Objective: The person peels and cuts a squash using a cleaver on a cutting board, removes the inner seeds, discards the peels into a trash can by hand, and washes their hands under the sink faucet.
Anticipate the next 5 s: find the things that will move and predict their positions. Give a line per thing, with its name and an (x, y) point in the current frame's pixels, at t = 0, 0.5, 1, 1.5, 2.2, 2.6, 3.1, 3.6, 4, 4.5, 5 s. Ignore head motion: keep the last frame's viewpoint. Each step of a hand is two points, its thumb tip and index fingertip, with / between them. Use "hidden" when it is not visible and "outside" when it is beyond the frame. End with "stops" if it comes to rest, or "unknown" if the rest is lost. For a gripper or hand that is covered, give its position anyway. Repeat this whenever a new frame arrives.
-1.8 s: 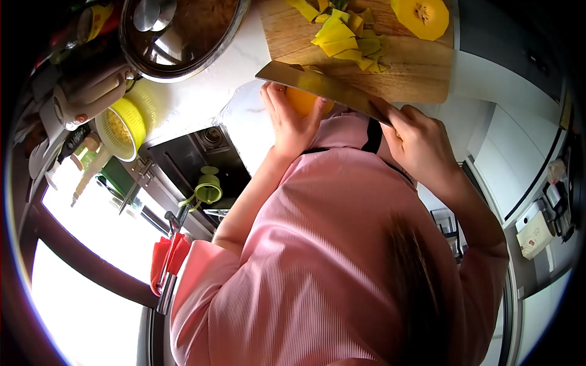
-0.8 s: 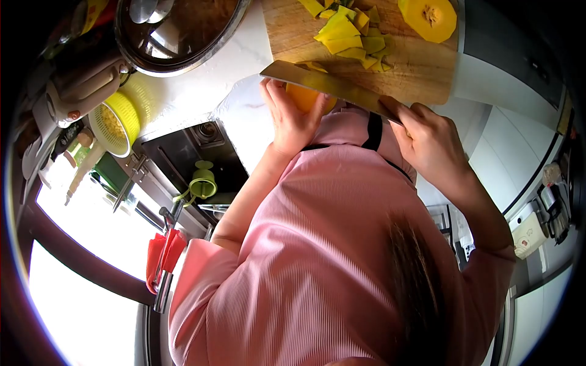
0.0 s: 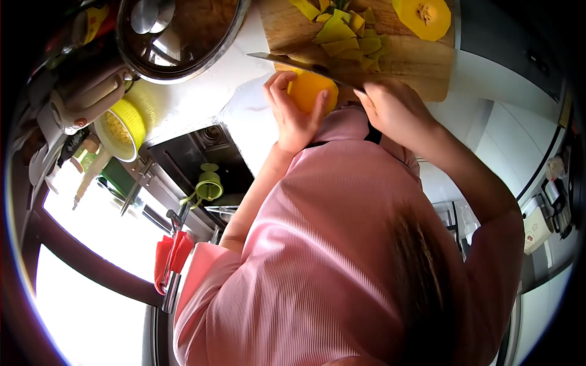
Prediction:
steel cleaver with wooden handle: (307, 68) (324, 40) (323, 84) (323, 89) (317, 80) (319, 75) (325, 41) (321, 76) (324, 85) (318, 79) (315, 73)
left hand: (325, 93)/(293, 74) (321, 120)/(311, 70) (334, 105)/(289, 78) (327, 99)/(291, 74) (326, 95)/(292, 74) (325, 91)/(295, 72) (334, 111)/(304, 64) (343, 118)/(298, 77) (338, 108)/(305, 85) (337, 103)/(318, 90) (338, 103)/(318, 87)
right hand: (359, 93)/(373, 99) (366, 75)/(382, 90) (389, 119)/(385, 109) (388, 122)/(378, 101) (379, 115)/(388, 119) (374, 109)/(382, 113) (359, 80)/(376, 95) (384, 115)/(388, 115) (389, 130)/(383, 109) (381, 122)/(377, 110) (372, 111)/(382, 117)

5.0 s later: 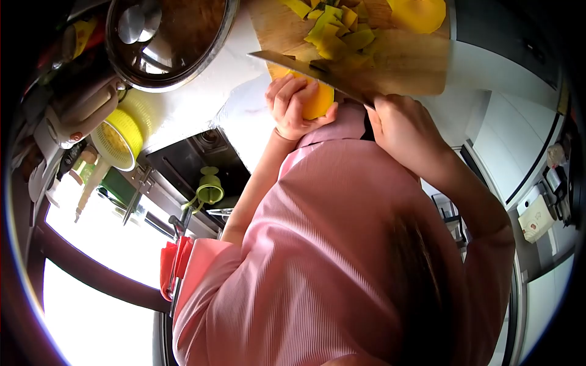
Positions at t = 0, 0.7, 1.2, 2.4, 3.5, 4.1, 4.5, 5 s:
steel cleaver with wooden handle: (309, 72) (321, 41) (311, 86) (304, 80) (318, 39) (306, 93) (308, 95) (308, 87)
solid round squash chunk: (312, 97) (314, 93) (312, 107) (313, 105) (311, 94) (313, 71) (313, 73) (310, 99)
left hand: (335, 101)/(314, 87) (332, 113)/(313, 70) (328, 109)/(313, 98) (330, 103)/(316, 96) (326, 108)/(299, 69) (325, 107)/(315, 99) stops
right hand: (370, 108)/(380, 114) (369, 86)/(384, 102) (385, 126)/(377, 105) (377, 123)/(373, 109) (364, 84)/(382, 103) (380, 139)/(377, 114) (383, 136)/(372, 111) (382, 131)/(376, 109)

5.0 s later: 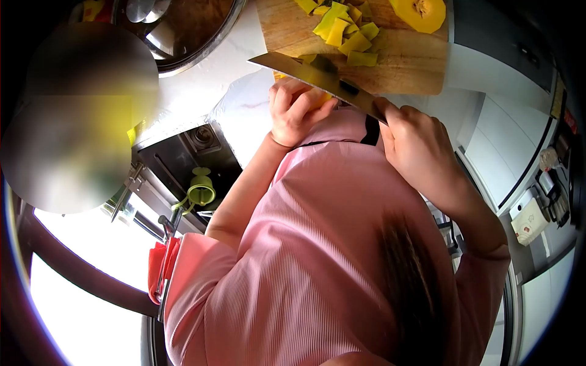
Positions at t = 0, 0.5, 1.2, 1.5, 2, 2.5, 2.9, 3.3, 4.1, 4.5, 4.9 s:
steel cleaver with wooden handle: (313, 78) (307, 70) (307, 37) (323, 35) (314, 85) (312, 86) (313, 85) (308, 80) (297, 60) (322, 28) (362, 13)
solid round squash chunk: (313, 91) (309, 88) (306, 81) (311, 86) (312, 64) (313, 64) (313, 64) (313, 63) (302, 80) (312, 81) (285, 42)
left hand: (329, 99)/(320, 94) (332, 99)/(322, 93) (332, 105)/(321, 87) (327, 103)/(314, 63) (323, 100)/(317, 91) (322, 99)/(321, 90) (323, 98)/(323, 90) (324, 97)/(324, 90) (328, 98)/(324, 91) (333, 98)/(312, 59) (317, 59)/(276, 21)
right hand: (386, 123)/(380, 102) (375, 112)/(374, 101) (356, 77)/(368, 87) (372, 81)/(388, 99) (384, 135)/(380, 109) (382, 136)/(380, 111) (382, 133)/(380, 113) (383, 129)/(375, 106) (358, 92)/(359, 89) (368, 72)/(380, 88) (396, 75)/(402, 81)

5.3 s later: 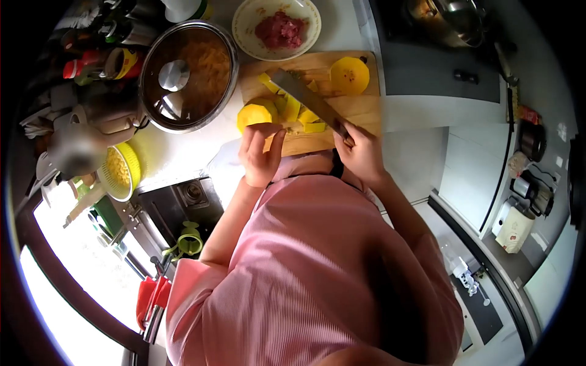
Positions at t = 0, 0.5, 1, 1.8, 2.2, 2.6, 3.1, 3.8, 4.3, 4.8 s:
steel cleaver with wooden handle: (304, 96) (386, 54) (391, 55) (362, 96) (359, 100) (358, 99) (355, 81) (364, 84) (355, 99) (349, 99)
peeled squash piece with seed cavity: (350, 76) (351, 76) (372, 112) (367, 146) (364, 145) (362, 147) (363, 127) (350, 105) (346, 109) (345, 108)
left hand: (280, 130)/(277, 125) (369, 99)/(334, 62) (390, 129)/(360, 91) (384, 168)/(356, 140) (382, 181)/(347, 157) (377, 184)/(349, 163) (366, 156)/(351, 102) (362, 119)/(334, 86) (337, 110)/(329, 98) (338, 108)/(329, 100)
right hand: (338, 133)/(340, 119) (401, 103)/(400, 113) (408, 90)/(405, 105) (384, 143)/(383, 136) (381, 139)/(375, 134) (379, 144)/(375, 137) (377, 123)/(373, 113) (388, 117)/(388, 119) (380, 132)/(384, 135) (373, 132)/(378, 134)

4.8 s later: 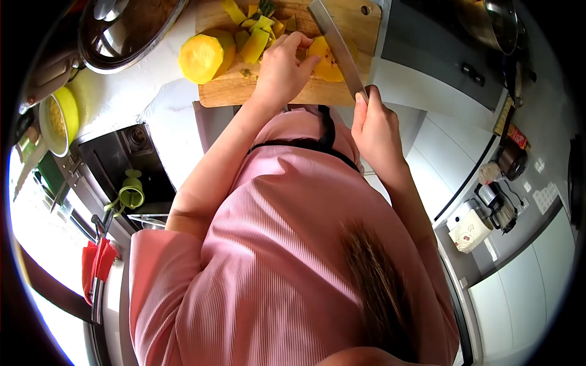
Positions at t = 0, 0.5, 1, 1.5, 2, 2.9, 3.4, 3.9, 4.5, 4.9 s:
steel cleaver with wooden handle: (336, 48) (326, 34) (329, 31) (339, 27) (341, 30) (355, 38) (365, 41) (374, 36) (379, 26) (385, 55)
peeled squash piece with seed cavity: (327, 59) (325, 58) (327, 61) (317, 83) (281, 96) (276, 94) (283, 92) (300, 97) (299, 89) (282, 98)
left hand: (317, 56)/(307, 44) (317, 56)/(309, 44) (338, 76)/(316, 36) (323, 115)/(305, 58) (296, 113)/(271, 74) (280, 111)/(256, 70) (287, 113)/(261, 79) (300, 114)/(282, 87) (294, 104)/(279, 71) (254, 80)/(271, 58)
right hand: (357, 98)/(363, 102) (342, 80)/(350, 83) (347, 74)/(354, 82) (358, 77)/(360, 83) (367, 93)/(373, 99) (384, 105)/(371, 113) (391, 110)/(377, 120) (397, 101)/(382, 110) (398, 80)/(394, 97) (427, 130)/(416, 144)

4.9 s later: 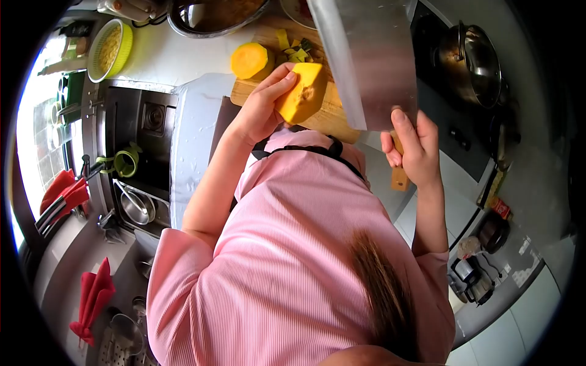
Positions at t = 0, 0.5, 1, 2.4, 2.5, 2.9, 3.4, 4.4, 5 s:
steel cleaver with wooden handle: (371, 62) (348, 72) (350, 70) (359, 65) (358, 65) (347, 69) (339, 69) (322, 83) (327, 88)
peeled squash piece with seed cavity: (302, 92) (302, 101) (307, 111) (301, 97) (299, 97) (298, 93) (296, 90) (290, 101) (297, 102)
left hand: (291, 71)/(304, 66) (292, 76)/(307, 75) (309, 82)/(322, 88) (267, 74)/(301, 65) (267, 73)/(300, 65) (273, 69)/(296, 66) (275, 67)/(298, 69) (276, 91)/(294, 88) (281, 91)/(296, 86)
right hand: (396, 111)/(390, 129) (385, 125)/(382, 134) (383, 124)/(383, 144) (376, 116)/(368, 127) (374, 116)/(367, 126) (370, 116)/(364, 129) (364, 115)/(360, 125) (339, 106)/(335, 111) (342, 108)/(337, 113)

